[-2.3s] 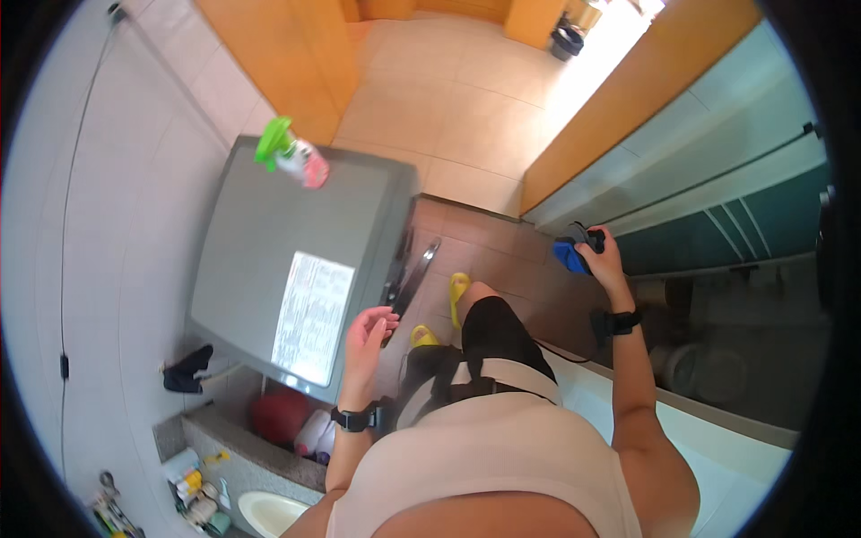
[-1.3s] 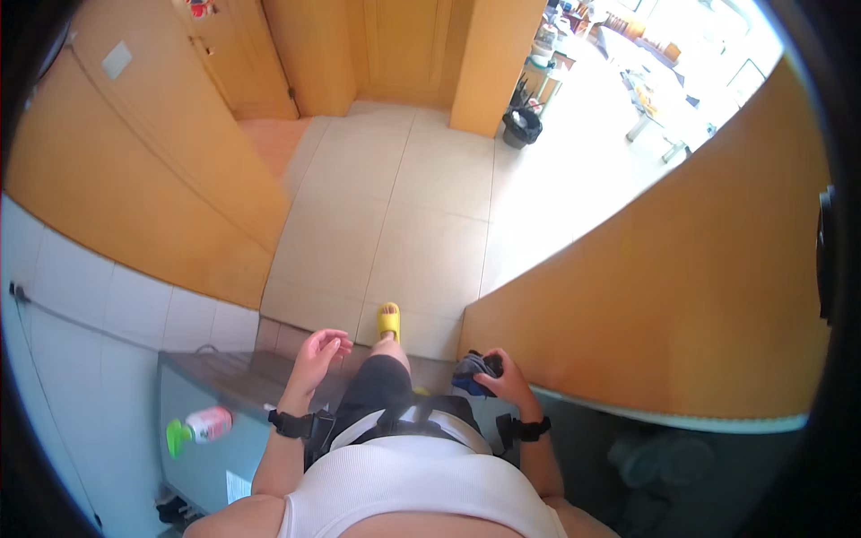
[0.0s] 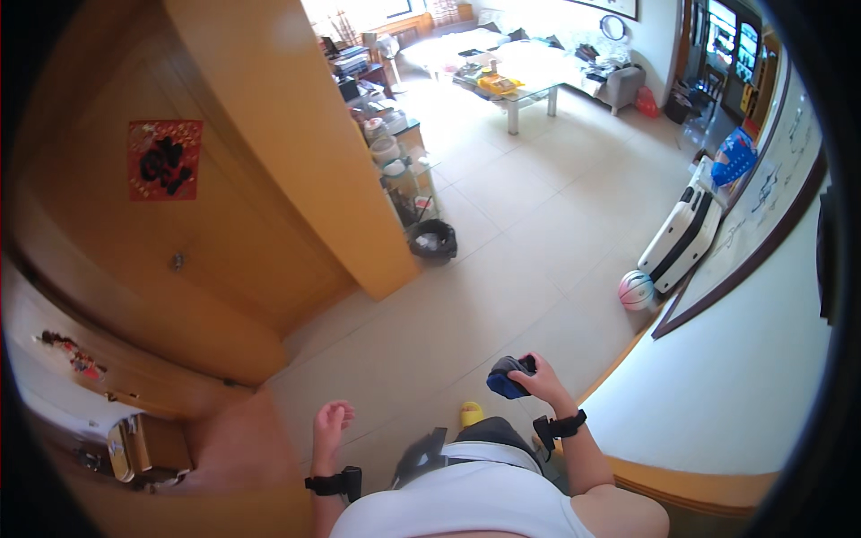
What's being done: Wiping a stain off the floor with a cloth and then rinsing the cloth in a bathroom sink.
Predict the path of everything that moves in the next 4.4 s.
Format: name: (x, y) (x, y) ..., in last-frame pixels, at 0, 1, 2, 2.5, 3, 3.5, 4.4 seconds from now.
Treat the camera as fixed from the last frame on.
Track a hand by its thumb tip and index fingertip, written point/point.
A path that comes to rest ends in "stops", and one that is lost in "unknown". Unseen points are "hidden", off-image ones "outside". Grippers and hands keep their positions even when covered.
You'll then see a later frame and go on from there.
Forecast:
gray and blue cloth: (509, 377) (545, 280) (573, 150) (545, 106) (525, 87) (522, 70) (525, 73)
left hand: (341, 409)/(347, 405) (379, 229)/(382, 230) (468, 128)/(469, 128) (452, 103)/(441, 101) (452, 82)/(449, 85) (451, 62)/(447, 63) (485, 53)/(489, 55)
right hand: (509, 375)/(520, 363) (545, 275)/(560, 277) (574, 145)/(582, 149) (545, 102)/(552, 104) (525, 84)/(532, 86) (523, 68)/(528, 70) (528, 69)/(532, 73)

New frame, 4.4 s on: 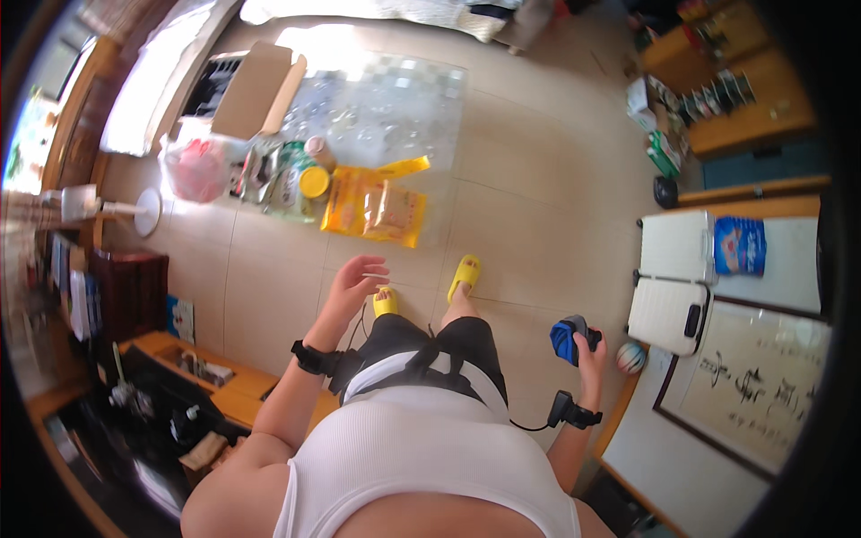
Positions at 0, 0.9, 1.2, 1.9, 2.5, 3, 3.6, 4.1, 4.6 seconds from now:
gray and blue cloth: (570, 339) (666, 258) (673, 227) (690, 137) (677, 50) (673, 21) (674, 4) outside outside
left hand: (377, 276)/(385, 261) (567, 149)/(557, 127) (586, 90)/(579, 85) (635, 38)/(633, 38) (679, 53)/(676, 47) (670, 21)/(669, 19) outside outside outside
right hand: (580, 333)/(587, 331) (671, 256)/(674, 261) (678, 223)/(678, 230) (694, 135)/(695, 142) (680, 50)/(679, 53) (676, 20)/(677, 22) (680, 11)/(680, 8) (673, 0)/(673, 1) outside

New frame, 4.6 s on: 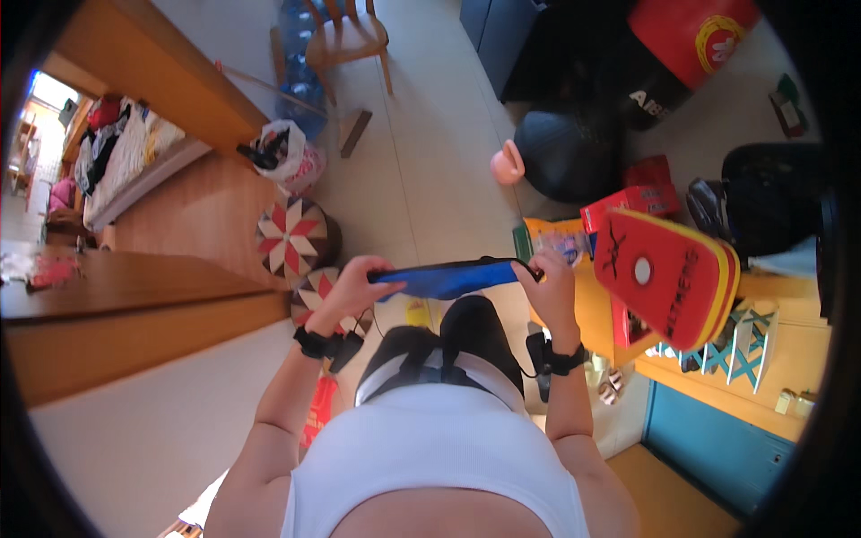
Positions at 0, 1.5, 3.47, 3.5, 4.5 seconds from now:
gray and blue cloth: (451, 277) outside outside outside outside
left hand: (403, 284)/(393, 279) outside outside outside outside
right hand: (516, 266)/(535, 272) outside outside outside outside

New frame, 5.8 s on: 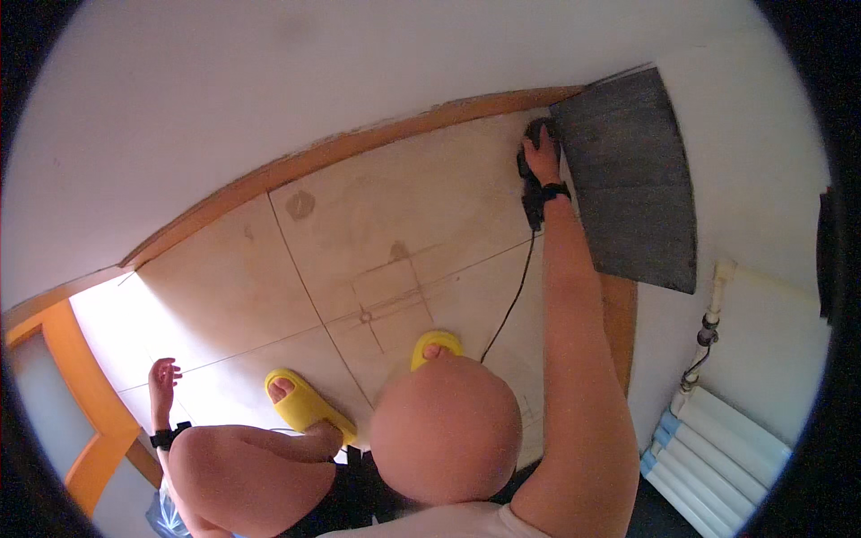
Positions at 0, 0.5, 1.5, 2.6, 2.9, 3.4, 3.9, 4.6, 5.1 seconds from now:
gray and blue cloth: (540, 145) (406, 201) (562, 248) (312, 282) (332, 282) (506, 183) (370, 286) (565, 326) (571, 344)
left hand: (169, 364)/(172, 361) (173, 347)/(176, 342) (169, 335)/(173, 329) (179, 339)/(183, 333) (176, 337)/(180, 329) (183, 323)/(185, 315) (174, 324)/(178, 316) (167, 320)/(172, 314) (171, 309)/(177, 302)
right hand: (523, 138)/(541, 126) (381, 231)/(365, 199) (550, 259)/(580, 249) (311, 322)/(284, 287) (334, 310)/(310, 279) (488, 194)/(507, 165) (366, 315)/(350, 280) (551, 328)/(577, 322) (557, 335)/(586, 337)

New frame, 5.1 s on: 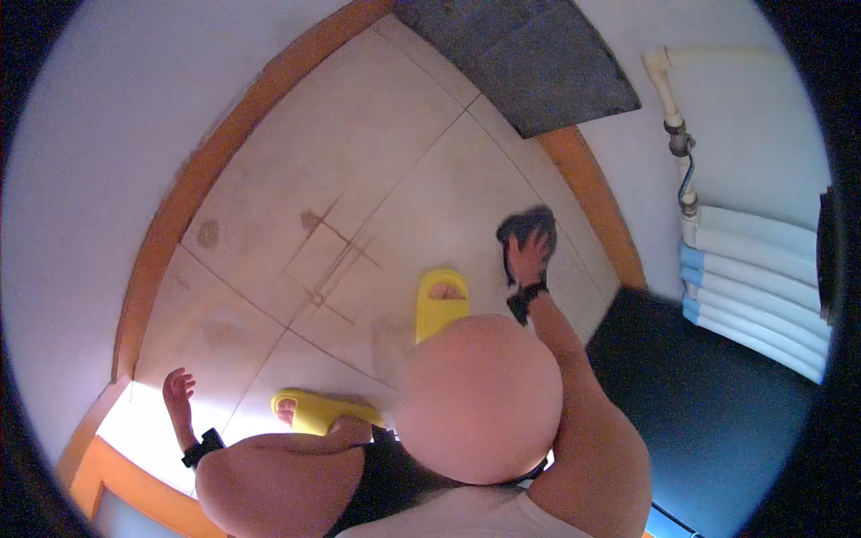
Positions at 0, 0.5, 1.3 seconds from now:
gray and blue cloth: (527, 238) (414, 149) (564, 303)
left hand: (179, 375)/(182, 369) (176, 401)/(179, 400) unknown
right hand: (508, 237)/(538, 226) (390, 169)/(403, 133) (565, 303)/(583, 308)

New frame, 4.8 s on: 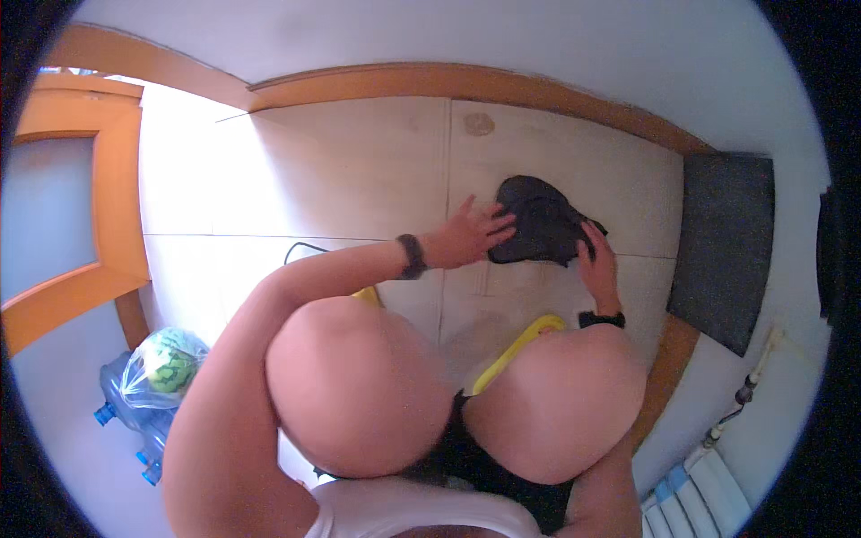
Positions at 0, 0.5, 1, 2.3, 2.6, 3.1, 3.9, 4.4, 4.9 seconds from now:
gray and blue cloth: (541, 222) (471, 209) (318, 204) (273, 163) (388, 129) (344, 127) (297, 183) (470, 256) (318, 139)
left hand: (484, 257)/(510, 228) (404, 236)/(400, 203) (310, 210)/(279, 196) (287, 157)/(262, 154) (416, 155)/(397, 116) (379, 148)/(366, 112) (316, 208)/(297, 184) (460, 295)/(486, 260) (320, 157)/(300, 128)
right hand: (582, 242)/(587, 221) (599, 266)/(600, 259) (580, 262)/(584, 257) (592, 280)/(597, 275) (584, 271)/(584, 264) (585, 276)/(584, 268) (583, 279)/(587, 271) (562, 272)/(564, 259) (547, 269)/(551, 252)

